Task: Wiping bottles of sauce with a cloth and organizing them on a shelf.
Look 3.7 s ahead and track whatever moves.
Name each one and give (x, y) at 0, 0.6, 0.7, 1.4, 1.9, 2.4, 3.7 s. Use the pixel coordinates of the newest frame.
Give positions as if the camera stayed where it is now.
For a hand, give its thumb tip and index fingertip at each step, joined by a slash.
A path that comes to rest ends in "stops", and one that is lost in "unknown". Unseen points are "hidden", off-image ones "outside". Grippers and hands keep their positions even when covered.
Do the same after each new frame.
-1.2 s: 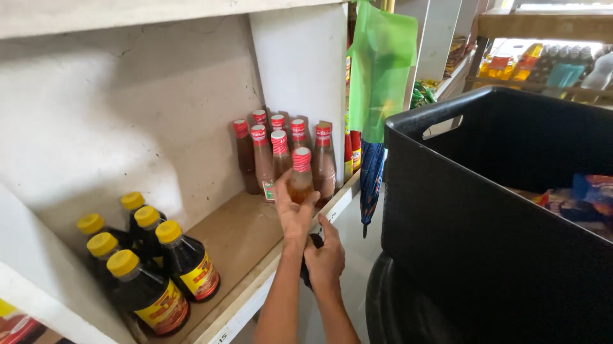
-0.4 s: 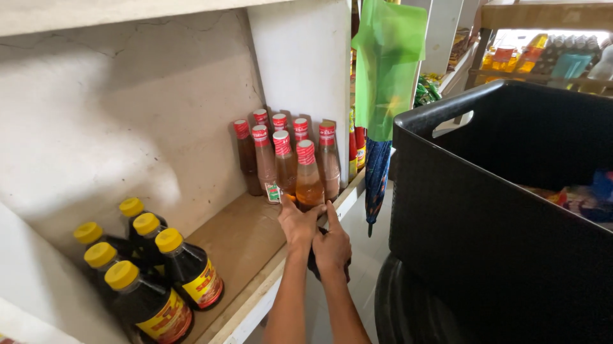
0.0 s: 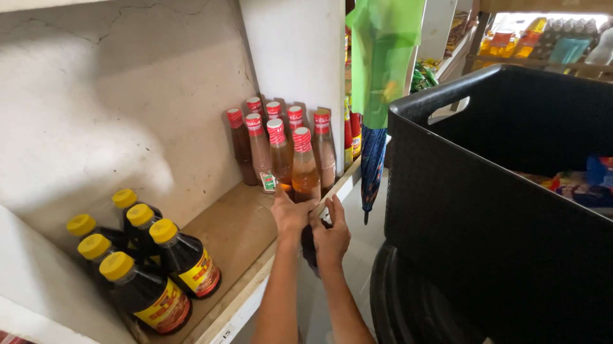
dark purple cloth: (309, 246) (310, 246) (311, 250) (301, 280) (282, 313) (265, 331) outside
left hand: (316, 198)/(286, 185) (311, 209)/(292, 201) (311, 209)/(292, 200) outside/(273, 343) outside outside outside
right hand: (313, 213)/(335, 195) (319, 216)/(326, 205) (321, 216)/(328, 205) (316, 245)/(321, 246) (287, 302)/(297, 277) (267, 321)/(278, 306) outside

